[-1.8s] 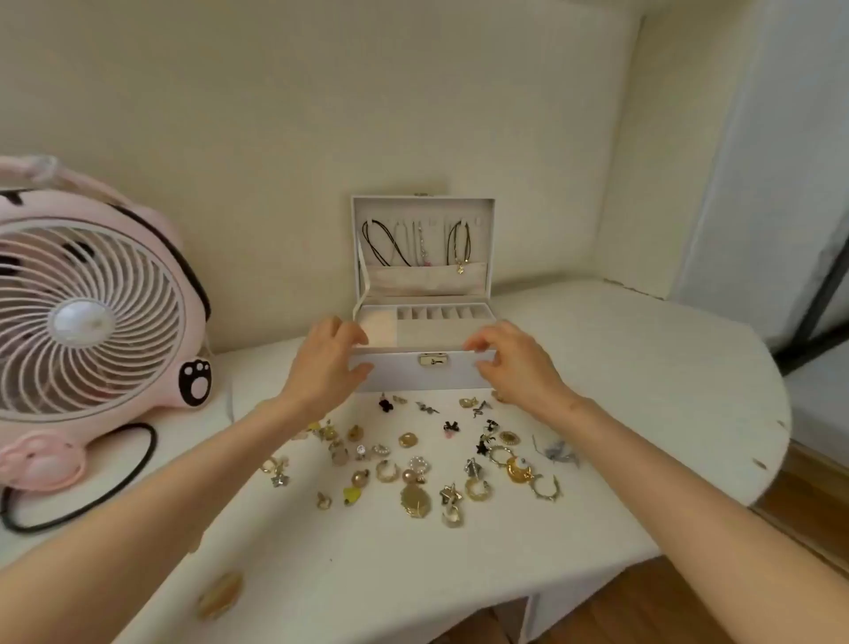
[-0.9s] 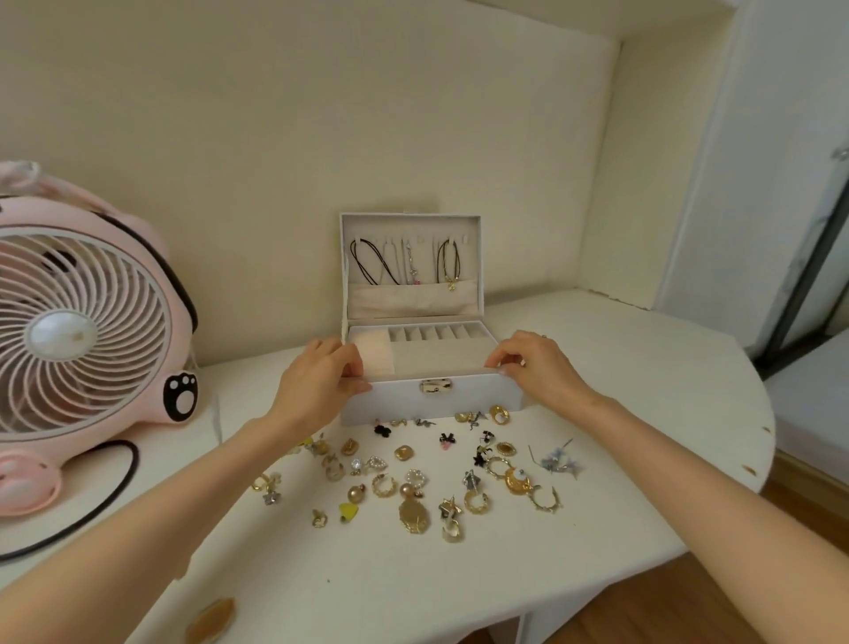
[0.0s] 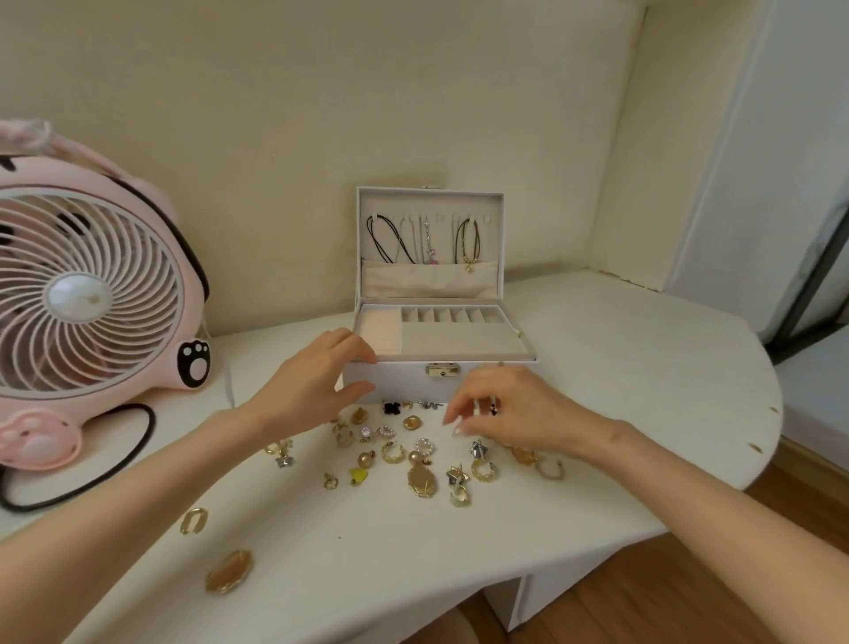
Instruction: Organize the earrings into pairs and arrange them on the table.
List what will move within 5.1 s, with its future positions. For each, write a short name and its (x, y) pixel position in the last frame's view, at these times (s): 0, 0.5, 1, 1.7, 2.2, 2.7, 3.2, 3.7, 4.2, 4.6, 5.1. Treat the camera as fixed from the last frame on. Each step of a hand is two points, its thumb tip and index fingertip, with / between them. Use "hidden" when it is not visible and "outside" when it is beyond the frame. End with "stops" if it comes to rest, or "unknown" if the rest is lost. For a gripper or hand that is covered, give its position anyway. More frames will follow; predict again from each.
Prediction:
pink oval earring: (229, 571) (229, 571) (254, 556) (376, 338) (404, 314) (397, 299) (392, 336) (310, 397) (237, 424) stops
pink oval earring: (422, 481) (393, 461) (364, 440) (423, 333) (424, 319) (425, 307) (428, 324) (348, 401) (268, 419) stops
left hand: (370, 379)/(375, 357) (318, 460)/(301, 448) (246, 578)/(262, 544) (376, 330)/(372, 327) (402, 304)/(402, 304) (395, 294)/(394, 288) (394, 324)/(397, 319) (311, 394)/(302, 387) (239, 417)/(240, 414) (244, 414)/(245, 410) (244, 456)/(215, 445)
right hand: (449, 430)/(443, 424) (396, 491)/(408, 477) (347, 445)/(362, 438) (422, 336)/(416, 323) (445, 304)/(447, 292) (427, 306)/(427, 297) (430, 319)/(420, 314) (353, 396)/(343, 396) (274, 406)/(264, 410) (300, 364)/(272, 365) (343, 413)/(304, 424)

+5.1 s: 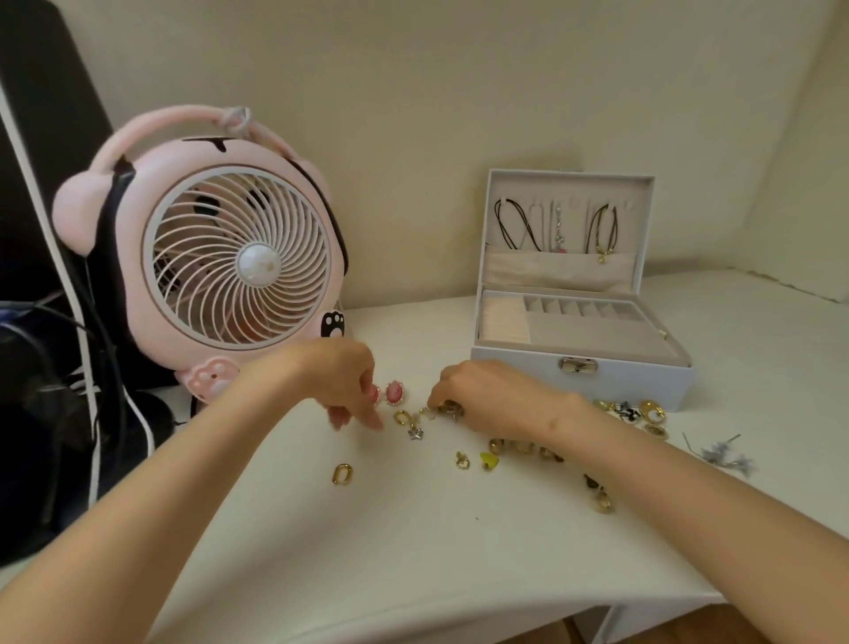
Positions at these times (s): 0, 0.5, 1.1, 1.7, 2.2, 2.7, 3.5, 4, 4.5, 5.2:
gold hoop earring: (527, 445) (527, 445) (527, 445) hidden hidden (557, 398) (550, 396) (557, 400) (545, 410) (382, 421)
gold hoop earring: (628, 479) (628, 479) (628, 479) (628, 479) (628, 479) (628, 479) (628, 479) (628, 479) (595, 420) (418, 413)
yellow heart earring: (488, 461) (488, 461) (493, 457) (513, 453) stops
left hand: (384, 424)/(357, 409) (414, 457)/(401, 437) (495, 470)/(484, 420) (512, 394)/(506, 393) (561, 421)/(558, 406) (552, 399)/(549, 401) (542, 395)/(546, 398) (557, 401)/(551, 400) (538, 412)/(536, 404) (383, 420)/(379, 423)
right hand: (470, 396)/(429, 401) (490, 416)/(434, 420) (564, 386)/(528, 388) (544, 473)/(538, 439) (557, 422)/(560, 410) (561, 413)/(555, 382) (566, 395)/(555, 370) (616, 458)/(601, 436) (594, 437)/(583, 415) (406, 420)/(423, 396)

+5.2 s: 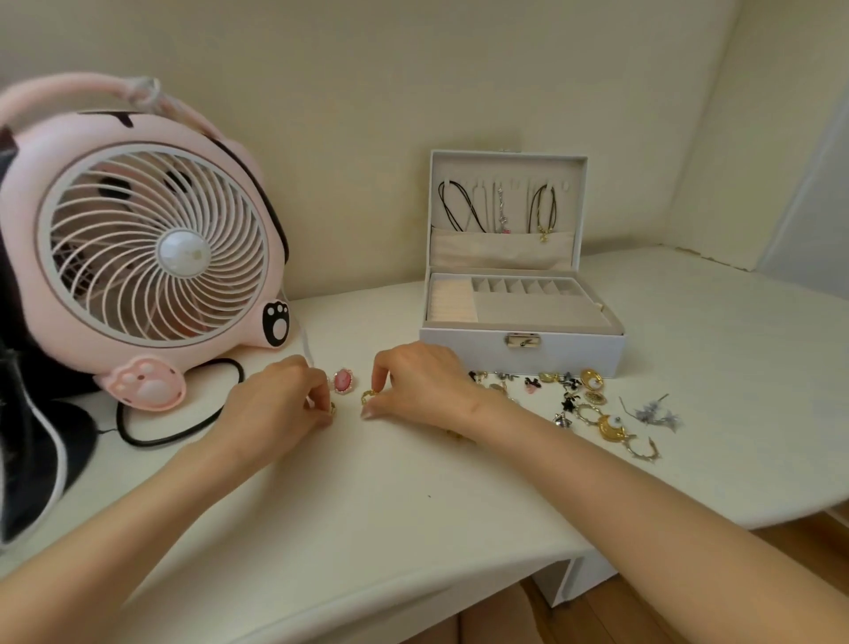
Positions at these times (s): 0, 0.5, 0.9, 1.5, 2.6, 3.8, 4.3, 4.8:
gold hoop earring: (367, 398) (346, 400) stops
round gold and pink earring: (612, 429) (612, 429) (612, 429) (612, 429) (487, 378) (318, 428) stops
round gold and pink earring: (592, 380) (592, 380) (592, 380) (595, 384) (527, 370) (347, 426) stops
left hand: (332, 409)/(327, 411) (320, 404)/(316, 403) (352, 382)/(352, 378) (572, 400)/(563, 390) (491, 381)/(496, 383) (323, 431)/(328, 421) (323, 430)/(323, 422) (323, 417)/(335, 399)
right hand: (355, 406)/(373, 381) (334, 409)/(359, 382) (375, 391)/(392, 367) (596, 382)/(585, 372) (525, 377)/(515, 359) (346, 435)/(339, 413) (340, 435)/(340, 411) (405, 383)/(399, 375)

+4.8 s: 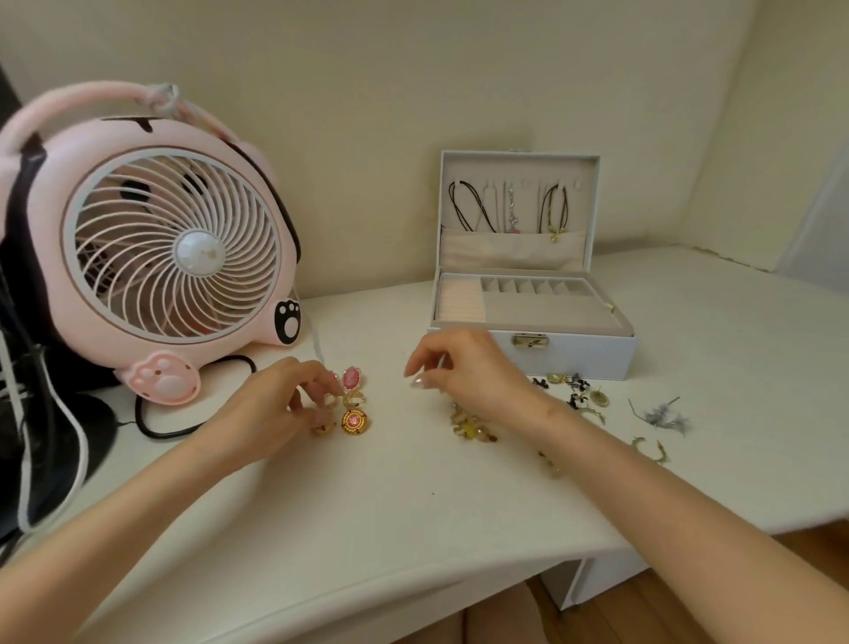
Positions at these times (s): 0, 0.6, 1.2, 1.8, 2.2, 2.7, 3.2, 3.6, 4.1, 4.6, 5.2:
black cameo earring: hidden hidden (479, 357) (460, 381) (474, 376) (475, 377) (393, 419) (328, 460) (319, 452) (319, 448) hidden
black cameo earring: (598, 398) (598, 398) (598, 398) (598, 398) (598, 398) (598, 395) (458, 424) (379, 444) (351, 451) (342, 446) hidden
left hand: (331, 414)/(343, 396) (424, 389)/(430, 384) (490, 370)/(475, 353) (460, 371)/(477, 373) (471, 379)/(489, 367) (473, 376)/(488, 372) (394, 417)/(403, 417) (327, 455)/(333, 452) (326, 442)/(329, 437) (324, 437)/(327, 437) (409, 415)/(407, 416)
right hand: (412, 381)/(407, 374) (472, 385)/(475, 386) (469, 356)/(474, 365) (560, 359)/(551, 360) (603, 375)/(594, 368) (592, 389)/(592, 380) (456, 429)/(446, 415) (381, 452)/(372, 434) (344, 451)/(345, 433) (334, 446)/(335, 424) (488, 403)/(474, 396)

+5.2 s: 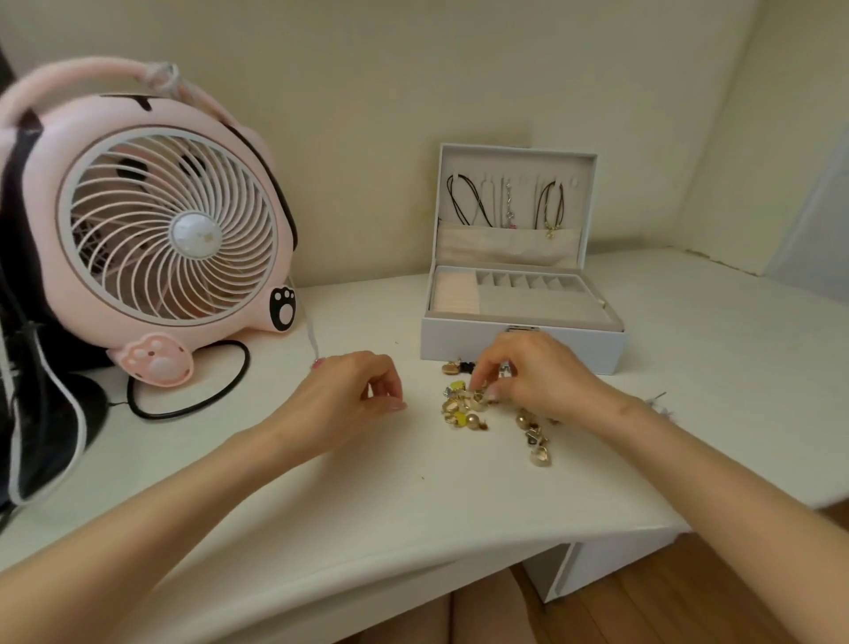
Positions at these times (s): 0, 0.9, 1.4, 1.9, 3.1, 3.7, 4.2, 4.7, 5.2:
pale gold-rimmed earring: (540, 455) (540, 455) (540, 455) (540, 455) (540, 455) (540, 455) (535, 459) (452, 430) (362, 454)
pale gold-rimmed earring: hidden (453, 347) (468, 360) (480, 362) hidden hidden hidden hidden (316, 466)
grey-blue flower earring: (649, 411) (649, 411) (649, 411) (649, 411) hidden (584, 399) (577, 400) (568, 402) (558, 404)
thin studded hoop earring: (635, 442) (635, 442) (635, 442) (635, 442) (569, 418) stops
left hand: (401, 402)/(400, 403) (466, 351)/(459, 350) (488, 368)/(469, 355) (486, 369)/(481, 360) (464, 377)/(469, 371) (470, 384)/(472, 377) (492, 395)/(486, 388) (435, 407)/(423, 405) (322, 479)/(314, 474)
right hand: (480, 393)/(466, 386) (488, 337)/(489, 331) (539, 355)/(538, 354) (572, 355)/(570, 357) (592, 407)/(567, 385) (584, 399)/(580, 375) (528, 464)/(527, 454) (446, 431)/(449, 429) (357, 455)/(364, 453)

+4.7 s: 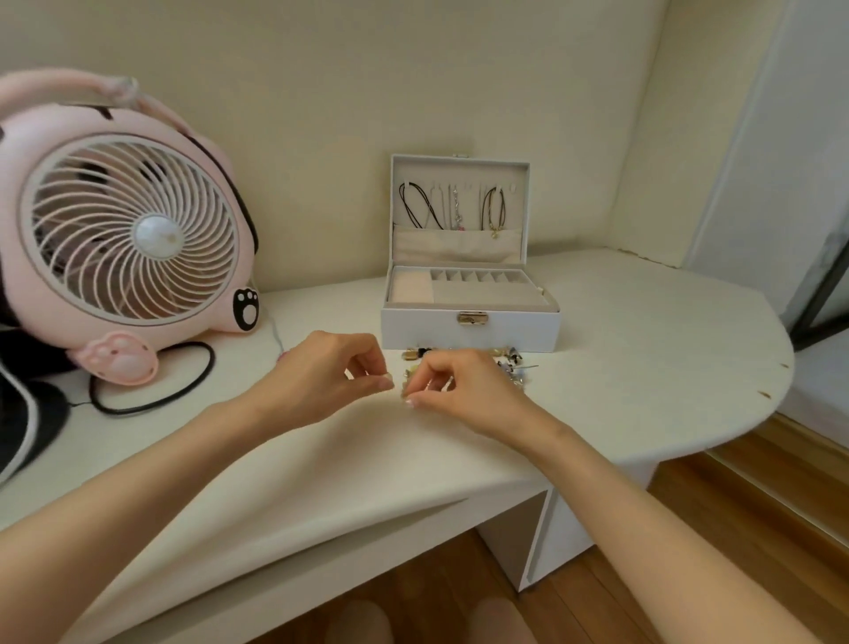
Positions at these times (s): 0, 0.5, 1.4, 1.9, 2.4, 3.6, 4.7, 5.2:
pale gold-rimmed earring: (410, 401) (329, 429) (306, 435) hidden hidden (300, 430) hidden hidden
left hand: (393, 380)/(382, 379) (291, 454)/(283, 447) (278, 443)/(271, 439) (321, 423)/(311, 408) (413, 414)/(404, 375) (442, 407)/(427, 397) (483, 359)/(478, 353) (502, 360)/(497, 361)
right hand: (405, 402)/(407, 400) (323, 431)/(330, 427) (301, 440)/(299, 396) (379, 395)/(379, 378) (480, 373)/(472, 369) (508, 376)/(495, 373) (515, 369)/(513, 345) (516, 374)/(516, 346)

